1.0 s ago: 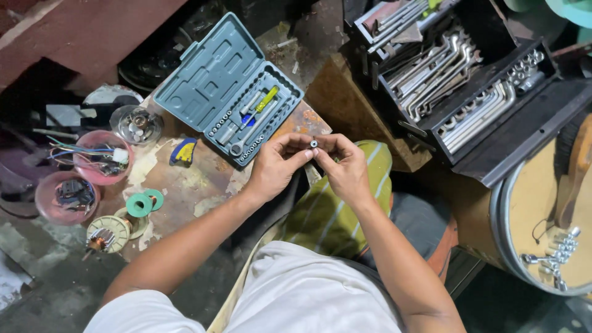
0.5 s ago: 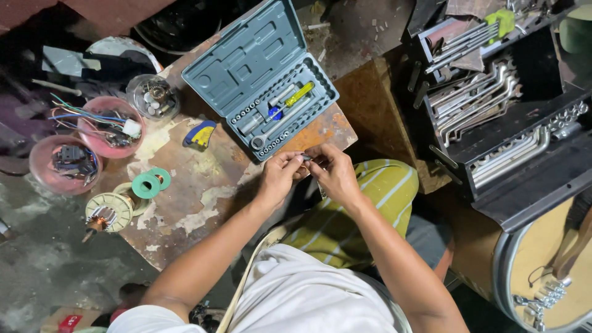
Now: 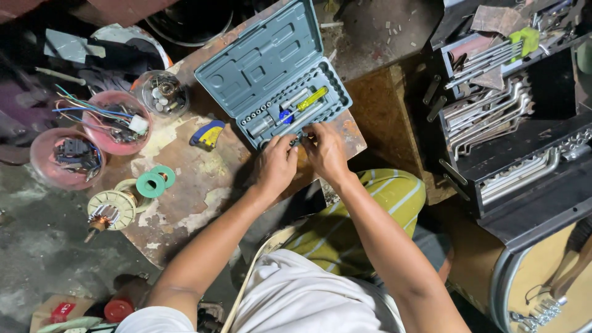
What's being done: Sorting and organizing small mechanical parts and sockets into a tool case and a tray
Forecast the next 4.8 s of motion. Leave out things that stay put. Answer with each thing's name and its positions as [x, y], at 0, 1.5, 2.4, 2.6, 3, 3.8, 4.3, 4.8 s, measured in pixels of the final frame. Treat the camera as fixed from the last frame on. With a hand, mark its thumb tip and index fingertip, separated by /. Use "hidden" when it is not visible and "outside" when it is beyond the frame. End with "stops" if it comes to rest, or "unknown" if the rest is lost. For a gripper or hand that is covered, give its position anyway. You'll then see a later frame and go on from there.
left hand: [296, 149]/[296, 139] [296, 152]/[295, 138] [450, 177]/[459, 165] [500, 218]/[509, 209] [556, 284]/[569, 280] outside outside outside
right hand: [303, 141]/[305, 132] [301, 141]/[305, 132] [449, 187]/[470, 168] [496, 224]/[522, 212] [556, 292]/[581, 288] outside outside outside

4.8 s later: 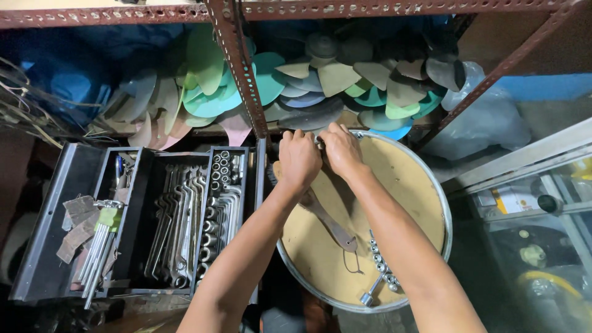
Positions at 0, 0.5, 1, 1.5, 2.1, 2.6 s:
small chrome socket: [319, 142] [315, 169] [247, 316] outside outside outside
left hand: [315, 150]/[310, 144] [317, 186]/[313, 172] outside/[239, 327] outside outside outside
right hand: [323, 140]/[324, 144] [322, 180]/[319, 170] [259, 313]/[253, 294] outside outside outside

